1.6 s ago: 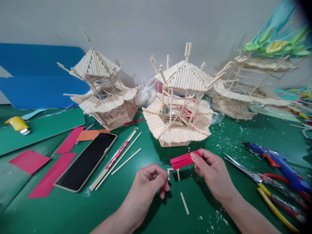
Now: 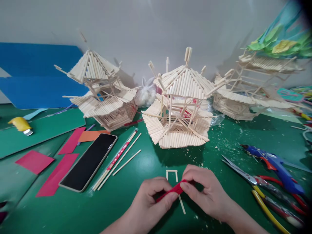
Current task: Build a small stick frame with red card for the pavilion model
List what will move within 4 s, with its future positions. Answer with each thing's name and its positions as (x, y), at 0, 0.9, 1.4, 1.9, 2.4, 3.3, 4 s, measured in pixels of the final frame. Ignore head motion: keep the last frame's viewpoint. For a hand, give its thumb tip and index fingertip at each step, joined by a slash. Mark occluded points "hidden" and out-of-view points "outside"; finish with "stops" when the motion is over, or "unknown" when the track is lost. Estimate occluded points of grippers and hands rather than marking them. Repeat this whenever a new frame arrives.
folded red card strip: (172, 191) (163, 172) (168, 174) stops
left hand: (177, 193)/(175, 205) (163, 171)/(163, 180) (164, 177)/(167, 176) (163, 181)/(168, 174) (162, 181)/(166, 173) (160, 182)/(165, 176) (161, 180)/(166, 177)
right hand: (184, 186)/(185, 193) (187, 170)/(182, 170) (185, 169)/(179, 166) (178, 180)/(173, 171) (177, 179)/(173, 171) (179, 177)/(173, 172) (179, 180)/(175, 173)

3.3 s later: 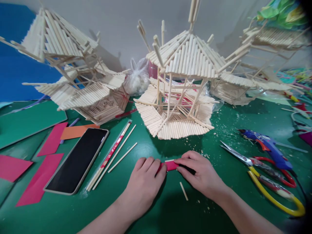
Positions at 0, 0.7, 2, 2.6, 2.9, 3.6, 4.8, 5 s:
folded red card strip: (167, 166) (167, 167) (168, 166) (169, 167) (170, 166) (173, 170) (182, 179) (189, 174)
small U-shaped stick frame: (170, 162) (170, 162) (170, 162) (170, 162) (170, 162) (173, 164) (179, 159) (174, 157)
left hand: (161, 174)/(165, 167) (162, 172)/(166, 168) (163, 164)/(166, 164) (163, 165)/(167, 163) (169, 166)/(169, 164) (171, 166)/(171, 166) (181, 160)/(182, 167) (174, 156)/(177, 160)
right hand: (180, 168)/(173, 163) (180, 170)/(175, 163) (180, 168)/(174, 165) (179, 166)/(177, 163) (177, 166)/(177, 164) (178, 168)/(177, 165) (187, 164)/(189, 173) (192, 158)/(197, 168)

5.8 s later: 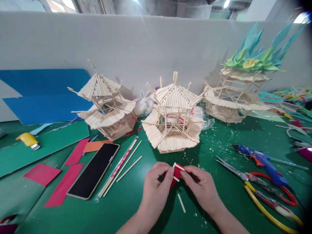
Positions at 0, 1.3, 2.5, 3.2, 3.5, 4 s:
folded red card strip: (175, 176) (174, 193) (178, 182) (179, 181) (179, 183) (174, 190)
small U-shaped stick frame: (177, 172) (178, 182) (181, 177) (181, 176) (180, 176) (175, 172)
left hand: (174, 170)/(179, 176) (182, 176)/(183, 189) (180, 171)/(178, 182) (178, 174)/(183, 178) (179, 174)/(182, 180) (174, 170)/(174, 175)
right hand: (182, 173)/(177, 175) (183, 181)/(179, 177) (189, 179)/(184, 169) (186, 176)/(184, 182) (186, 176)/(184, 184) (184, 181)/(186, 188)

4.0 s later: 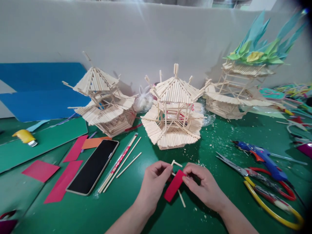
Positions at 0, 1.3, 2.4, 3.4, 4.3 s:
folded red card strip: (174, 186) (176, 185) (180, 190) (181, 181) (185, 171)
small U-shaped stick frame: (175, 168) (178, 169) (181, 171) (181, 166) (185, 159)
left hand: (174, 166)/(174, 171) (180, 172)/(179, 177) (182, 173)/(181, 180) (177, 168)/(182, 173) (182, 175)/(185, 181)
right hand: (184, 177)/(186, 184) (182, 171)/(183, 166) (180, 172)/(183, 179) (186, 163)/(185, 171) (191, 159)/(187, 161)

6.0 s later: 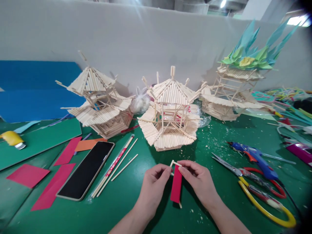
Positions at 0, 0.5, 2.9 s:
folded red card strip: (176, 184) (177, 176) (173, 165)
small U-shaped stick frame: (174, 167) (165, 164) (167, 173)
left hand: (172, 168)/(175, 174) (164, 163)/(165, 169) (170, 171)/(173, 178)

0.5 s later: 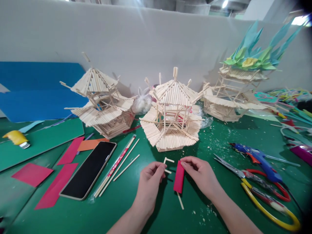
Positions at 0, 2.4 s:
folded red card strip: (179, 177) (175, 166)
small U-shaped stick frame: (167, 165) (169, 174)
left hand: (166, 164)/(167, 169) (172, 172)/(175, 179)

